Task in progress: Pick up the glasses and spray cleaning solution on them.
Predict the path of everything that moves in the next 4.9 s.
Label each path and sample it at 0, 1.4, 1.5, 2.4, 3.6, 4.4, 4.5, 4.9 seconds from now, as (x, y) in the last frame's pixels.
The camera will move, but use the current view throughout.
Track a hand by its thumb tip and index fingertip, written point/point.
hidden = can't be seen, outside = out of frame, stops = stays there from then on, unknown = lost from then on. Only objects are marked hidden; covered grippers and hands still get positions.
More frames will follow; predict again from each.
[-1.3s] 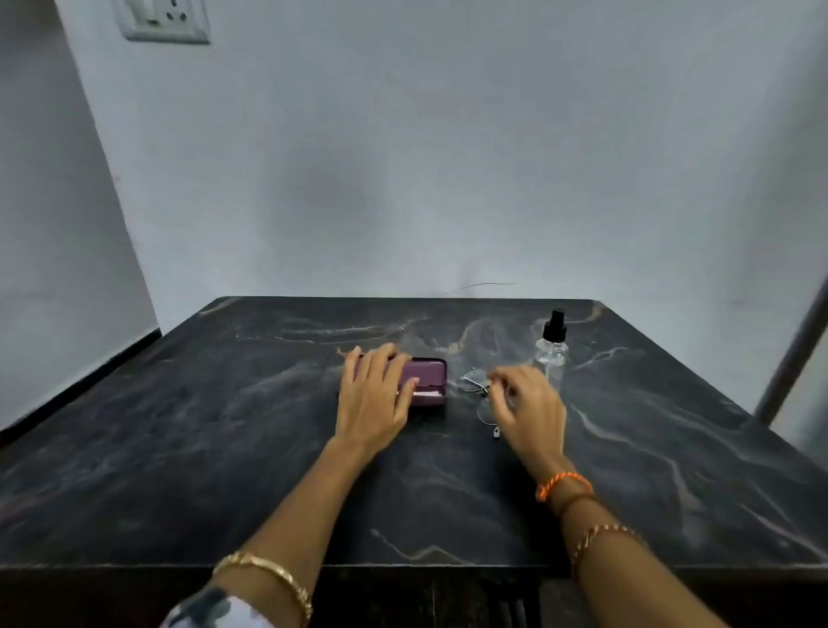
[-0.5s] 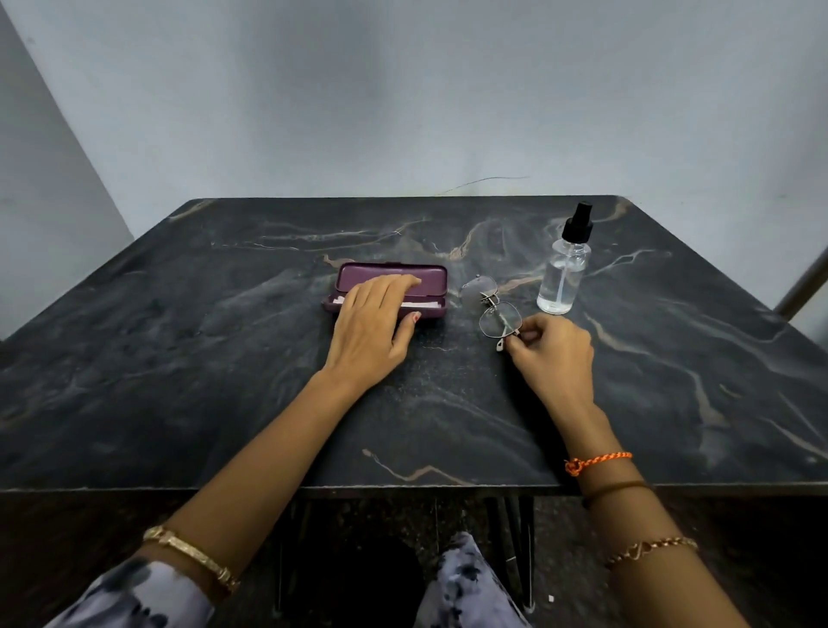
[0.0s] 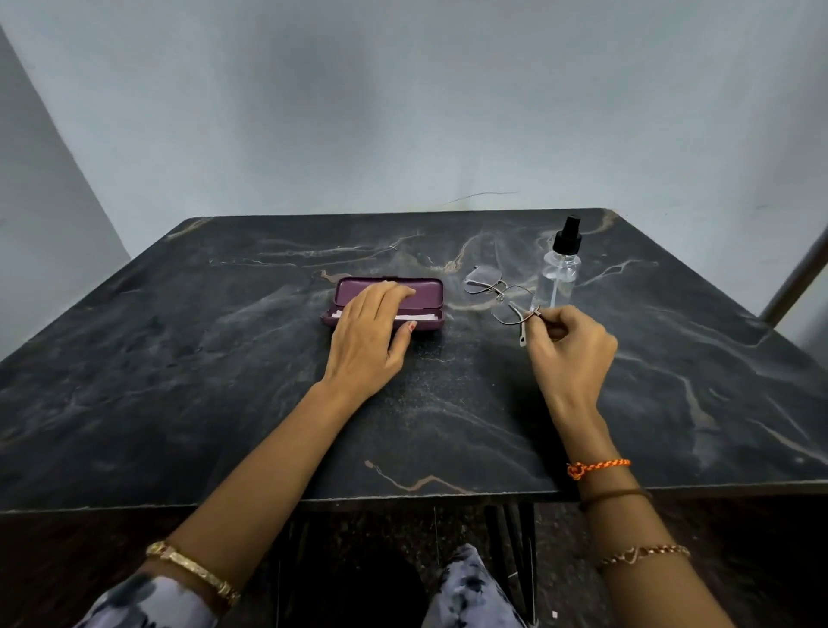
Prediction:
wire-frame glasses: (501, 294) (433, 226) (435, 223) (446, 215) (506, 229) (505, 243) (503, 240) (516, 199)
left hand: (406, 323)/(406, 292) (380, 208)/(396, 218) (376, 213)/(395, 218) (378, 216)/(384, 215) (457, 247)/(451, 243) (468, 237)/(466, 234) (467, 227)/(465, 224) (468, 178)/(464, 174)
right hand: (535, 316)/(526, 320) (484, 236)/(488, 217) (483, 235)/(488, 217) (499, 220)/(512, 195) (551, 207)/(563, 195) (537, 252)/(578, 202) (530, 265)/(580, 203) (527, 264)/(579, 198)

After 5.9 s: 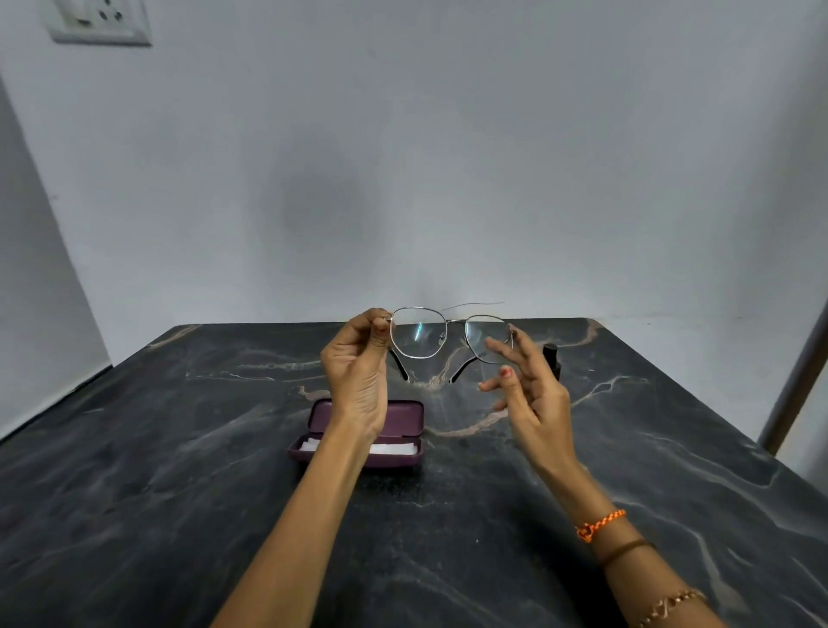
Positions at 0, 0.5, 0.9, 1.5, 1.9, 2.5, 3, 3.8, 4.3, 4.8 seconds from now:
wire-frame glasses: (454, 334) (465, 342) (465, 350) (462, 338) (467, 330) (477, 334) (468, 332) stops
clear spray bottle with black nozzle: (551, 365) (551, 365) (551, 365) (551, 365) (551, 365) (542, 382) (546, 381) (559, 385) (531, 394) (517, 395)
left hand: (401, 325)/(392, 316) (404, 336)/(408, 337) (406, 363)/(408, 351) (402, 350)/(400, 336) (413, 347)/(412, 335) stops
right hand: (501, 366)/(516, 324) (500, 371)/(531, 309) (502, 375)/(535, 308) (507, 371)/(538, 310) (505, 389)/(545, 326) (512, 383)/(546, 323) (527, 376)/(552, 322) (540, 367)/(572, 323) (512, 383)/(537, 327) (497, 386)/(514, 336)

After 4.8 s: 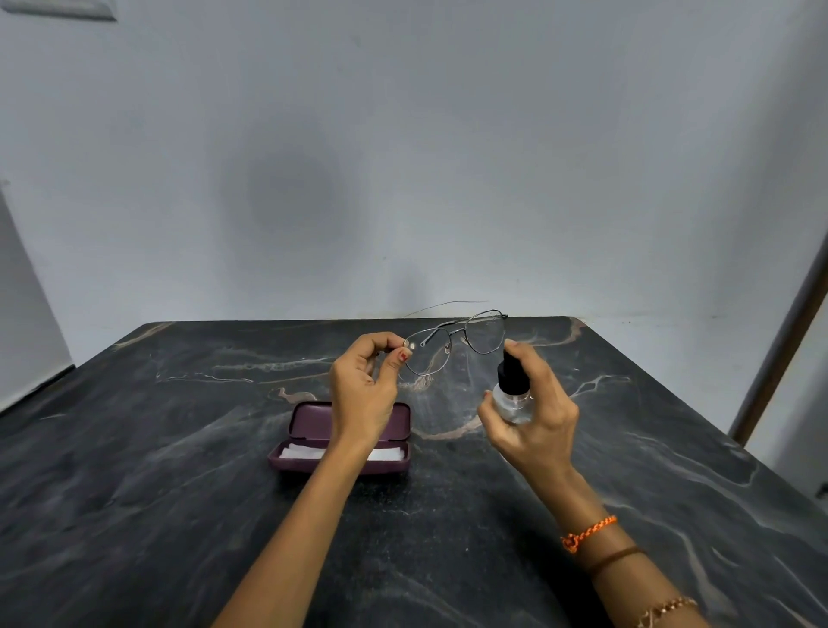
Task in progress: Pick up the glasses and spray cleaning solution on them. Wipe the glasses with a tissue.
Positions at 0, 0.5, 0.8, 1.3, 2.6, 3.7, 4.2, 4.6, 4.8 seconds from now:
wire-frame glasses: (458, 339) (457, 338) (452, 334) (448, 330) (293, 347) (294, 342) (294, 337) (308, 347) (313, 342)
clear spray bottle with black nozzle: (512, 401) (524, 400) (536, 396) (520, 404) (520, 411) stops
white tissue: (379, 454) (379, 454) (379, 454) (379, 454) (379, 454) (369, 432) (424, 362) (421, 358) (428, 357)
left hand: (405, 351)/(405, 341) (405, 349)/(405, 339) (401, 344)/(401, 338) (395, 340)/(396, 334) (243, 354)/(234, 346) (232, 345)/(225, 343) (228, 347)/(227, 348) (244, 352)/(244, 347) (245, 353)/(247, 347)
right hand: (488, 389)/(506, 338) (497, 383)/(538, 332) (508, 382)/(567, 334) (493, 390)/(545, 344) (381, 446)/(388, 445) (365, 416)/(372, 433) (414, 357)/(395, 357) (413, 353)/(386, 347) (434, 352)/(394, 342)

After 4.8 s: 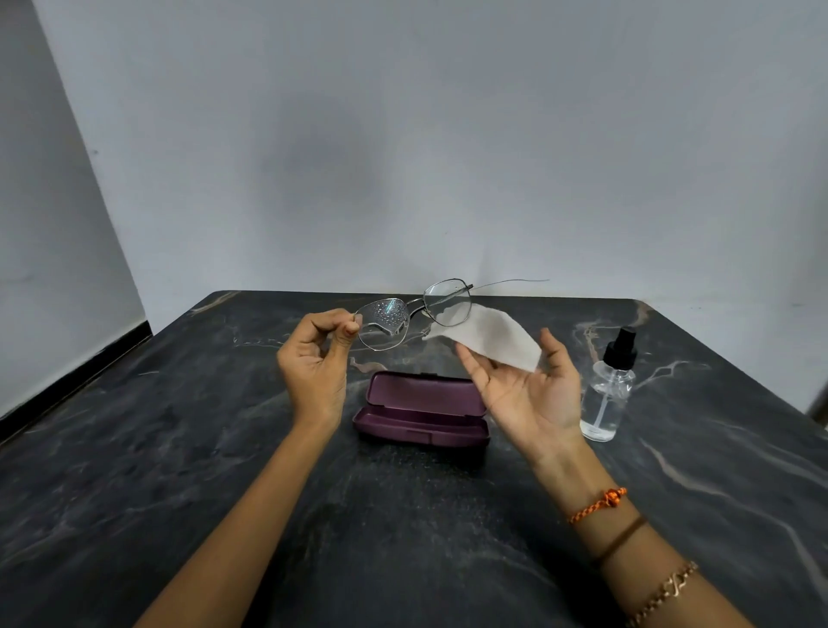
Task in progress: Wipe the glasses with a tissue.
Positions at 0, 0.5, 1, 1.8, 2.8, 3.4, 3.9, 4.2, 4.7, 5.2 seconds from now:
wire-frame glasses: (417, 311) (449, 323) (484, 345) (487, 356) (486, 354) (484, 357) (488, 353) (480, 357) (484, 352) (490, 353)
white tissue: (489, 334) (510, 341) (502, 333) (523, 336) (520, 339) (510, 354) (523, 343) (510, 347) (521, 343) (515, 338)
left hand: (355, 318)/(352, 313) (397, 333)/(394, 328) (426, 355)/(426, 347) (446, 373)/(434, 368) (440, 364)/(428, 365) (435, 371)/(422, 369) (439, 372)/(424, 366) (429, 372)/(418, 366) (422, 369)/(420, 365) (437, 374)/(429, 365)
right hand: (531, 326)/(488, 314) (520, 337)/(505, 321) (517, 337)/(512, 330) (526, 327)/(524, 324) (531, 341)/(530, 323) (521, 363)/(515, 340) (538, 336)/(526, 324) (520, 335)/(511, 328) (526, 326)/(521, 325) (530, 327)/(518, 316)

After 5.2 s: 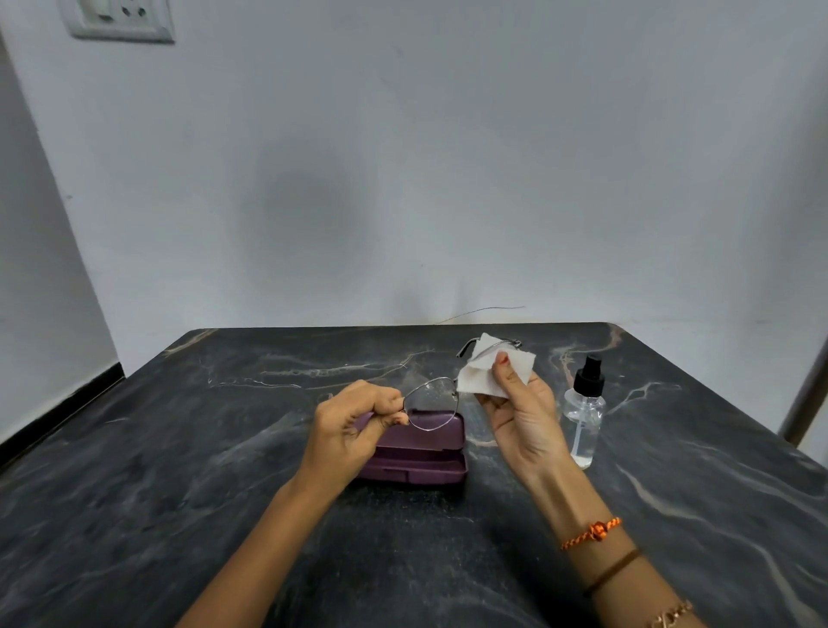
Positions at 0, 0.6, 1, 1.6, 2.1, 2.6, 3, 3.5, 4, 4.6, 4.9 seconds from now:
wire-frame glasses: (461, 387) (462, 391) (466, 394) (467, 374) (474, 369) (470, 358) (457, 350) (440, 349) (446, 347) (459, 350) (459, 351)
white tissue: (493, 366) (494, 382) (496, 372) (502, 371) (517, 355) (519, 357) (497, 369) (455, 395) (455, 400) (473, 390) (476, 389)
left hand: (409, 411)/(401, 403) (410, 407)/(399, 402) (408, 419)/(403, 416) (408, 385)/(405, 375) (407, 398)/(414, 384) (412, 366)/(420, 363) (408, 376)/(410, 369) (390, 380)/(391, 375) (393, 380)/(395, 374) (405, 382)/(407, 377) (405, 385)/(406, 377)
right hand: (498, 360)/(487, 348) (479, 371)/(492, 357) (499, 360)/(493, 349) (502, 368)/(498, 352) (531, 340)/(513, 336) (532, 333)/(513, 347) (515, 359)/(494, 352) (472, 383)/(449, 384) (480, 376)/(465, 379) (508, 374)/(476, 369) (508, 376)/(478, 369)

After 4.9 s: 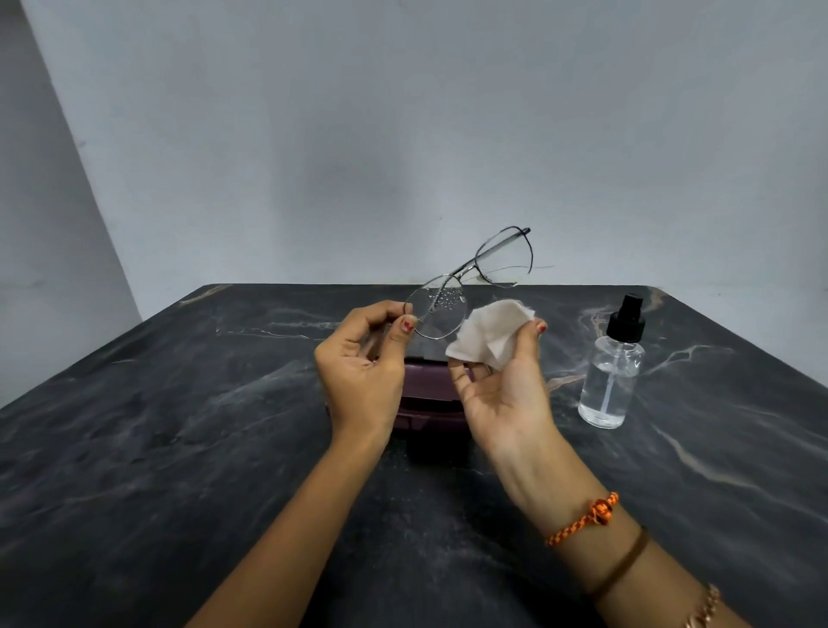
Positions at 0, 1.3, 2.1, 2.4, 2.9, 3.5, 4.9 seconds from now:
wire-frame glasses: (470, 278) (509, 288) (486, 278) (495, 285) (514, 292) stops
white tissue: (492, 333) (483, 328) (470, 325) (455, 338) (473, 318) (479, 336) (464, 325)
left hand: (407, 318)/(407, 304) (448, 335)/(449, 313) (421, 323)/(425, 308) (420, 331)/(428, 317) (443, 339)/(452, 334) (436, 327)/(439, 306) (422, 333)/(434, 335)
right hand: (528, 315)/(494, 313) (499, 295)/(475, 296) (474, 296)/(471, 301) (459, 311)/(453, 312) (483, 290)/(464, 296) (462, 319)/(468, 298) (462, 314)/(457, 295)

